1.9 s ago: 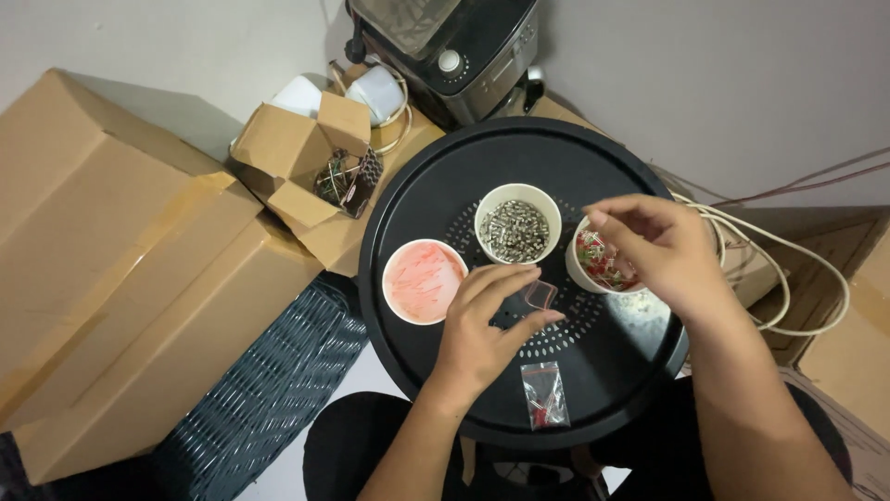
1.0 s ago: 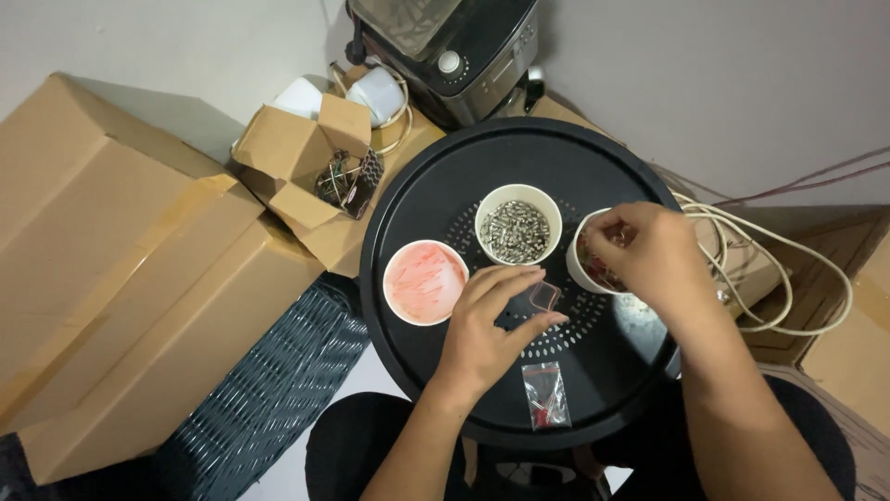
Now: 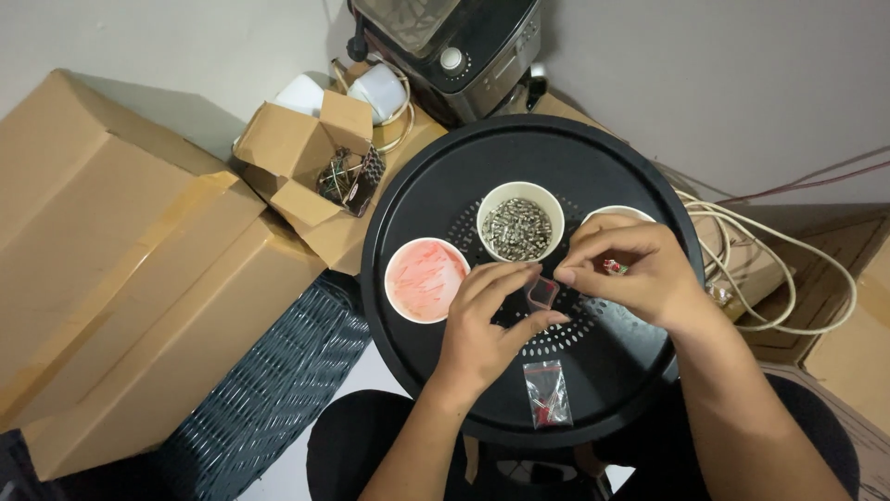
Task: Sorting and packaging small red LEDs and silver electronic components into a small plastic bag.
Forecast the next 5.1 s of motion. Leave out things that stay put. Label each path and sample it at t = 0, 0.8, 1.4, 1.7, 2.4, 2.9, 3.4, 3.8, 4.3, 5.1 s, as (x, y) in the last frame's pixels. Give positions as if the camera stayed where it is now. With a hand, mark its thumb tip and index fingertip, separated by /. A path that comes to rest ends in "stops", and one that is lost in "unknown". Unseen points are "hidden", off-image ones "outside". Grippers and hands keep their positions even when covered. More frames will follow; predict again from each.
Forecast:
red LED: hidden hidden hidden hidden hidden (567, 270) (544, 286) hidden hidden hidden
right hand: (558, 276)/(562, 269) (550, 290)/(547, 276) (607, 221)/(611, 219) (606, 256)/(623, 267) (602, 236)/(602, 236) (578, 266)/(574, 261) (550, 295)/(543, 278) (558, 291)/(550, 275) (609, 231)/(610, 228) (589, 260)/(587, 254)

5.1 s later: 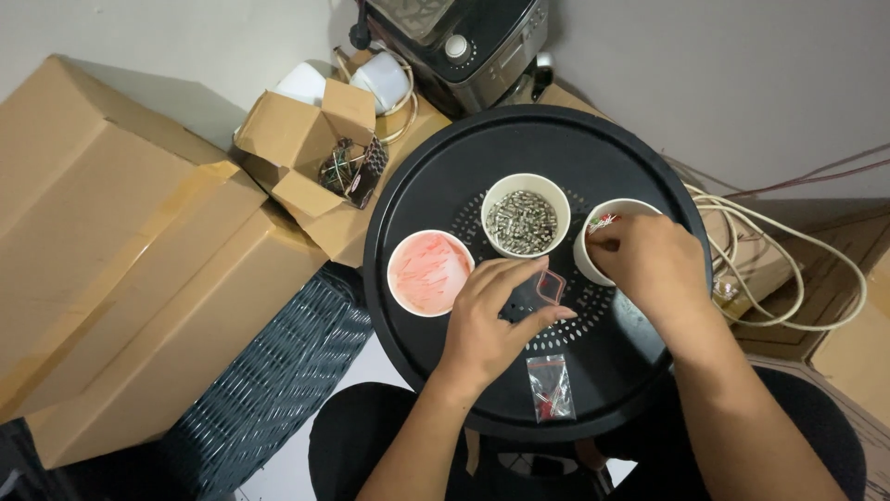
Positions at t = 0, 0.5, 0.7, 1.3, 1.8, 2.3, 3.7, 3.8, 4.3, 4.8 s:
right hand: (596, 253)/(593, 248) (595, 246)/(601, 237) (599, 231)/(608, 239) (601, 249)/(599, 255) (591, 254)/(592, 240) (590, 254)/(591, 242) (565, 290)/(553, 279) (563, 293)/(554, 280) (613, 200)/(616, 200) (594, 250)/(591, 233)

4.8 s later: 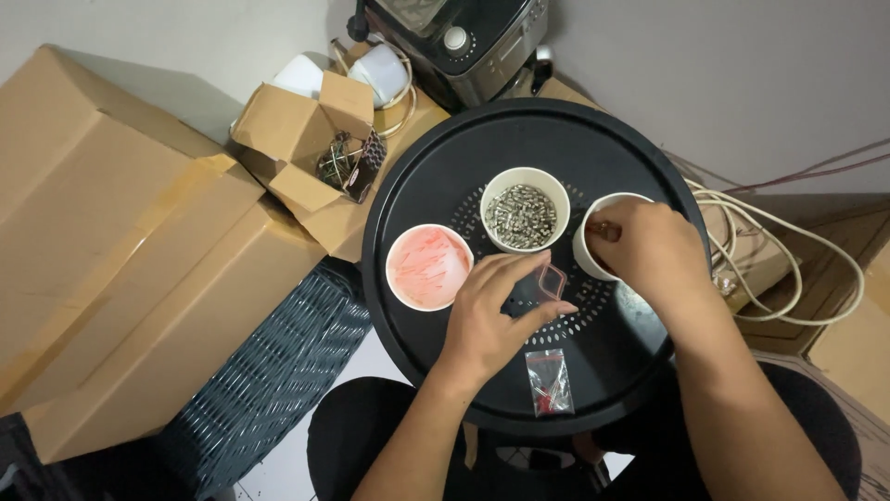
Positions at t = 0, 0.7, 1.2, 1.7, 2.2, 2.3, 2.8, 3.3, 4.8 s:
red LED: hidden hidden hidden (607, 222) (611, 220) (612, 221) (614, 220) (566, 268) (559, 277)
right hand: (595, 244)/(592, 226) (599, 232)/(598, 219) (622, 214)/(626, 219) (624, 224)/(622, 218) (628, 219)/(624, 221) (628, 220)/(624, 219) (629, 218)/(627, 226) (585, 261)/(581, 267) (578, 272)/(564, 261)

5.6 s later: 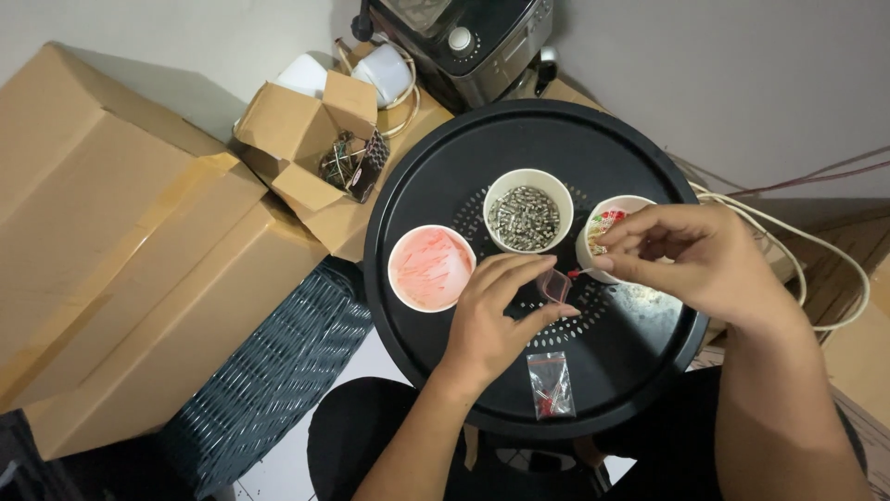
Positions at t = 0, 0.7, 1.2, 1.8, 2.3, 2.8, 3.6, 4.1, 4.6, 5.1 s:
right hand: (603, 272)/(601, 245) (585, 276)/(583, 254) (585, 276)/(585, 256) (610, 253)/(612, 249) (614, 249)/(613, 258) (626, 226)/(623, 222) (569, 284)/(554, 281) (582, 278)/(570, 268) (618, 240)/(611, 224) (597, 249)/(592, 242)

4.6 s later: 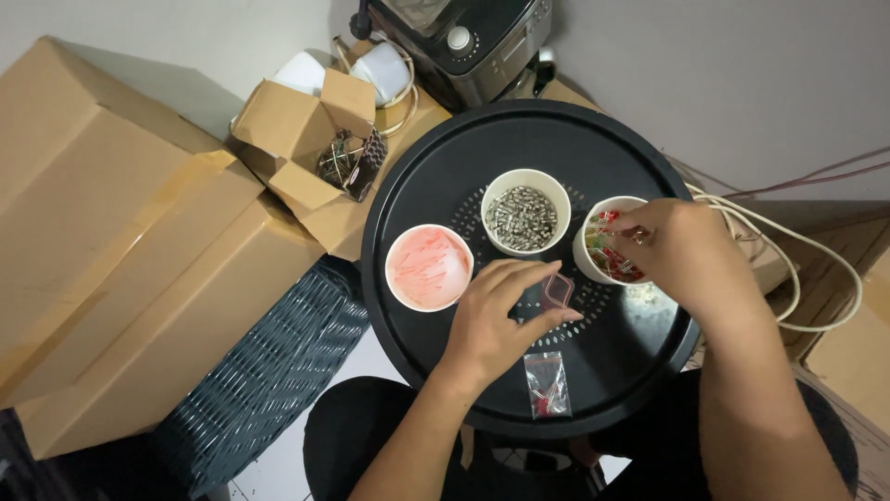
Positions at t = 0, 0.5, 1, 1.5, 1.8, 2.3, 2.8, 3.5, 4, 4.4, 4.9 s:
red LED: hidden hidden hidden hidden hidden hidden (612, 226) (566, 280) hidden hidden hidden
right hand: (616, 241)/(609, 225) (596, 250)/(591, 243) (611, 225)/(604, 225) (621, 237)/(612, 229) (624, 241)/(616, 222) (615, 260)/(609, 271) (606, 235)/(610, 226) (570, 298)/(556, 279) (599, 240)/(592, 241) (606, 248)/(607, 244) (615, 254)/(625, 269)

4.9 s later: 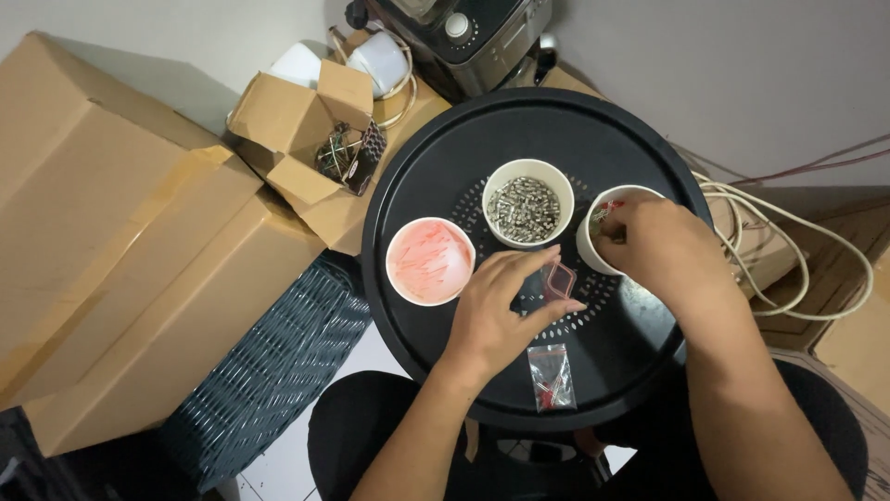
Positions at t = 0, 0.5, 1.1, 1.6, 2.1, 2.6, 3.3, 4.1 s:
right hand: (619, 244)/(629, 259) (617, 242)/(623, 250) (621, 230)/(611, 221) (632, 225)/(620, 186) (583, 281)/(554, 239) (647, 210)/(638, 195) (632, 233)/(616, 219) (566, 283)/(551, 270)

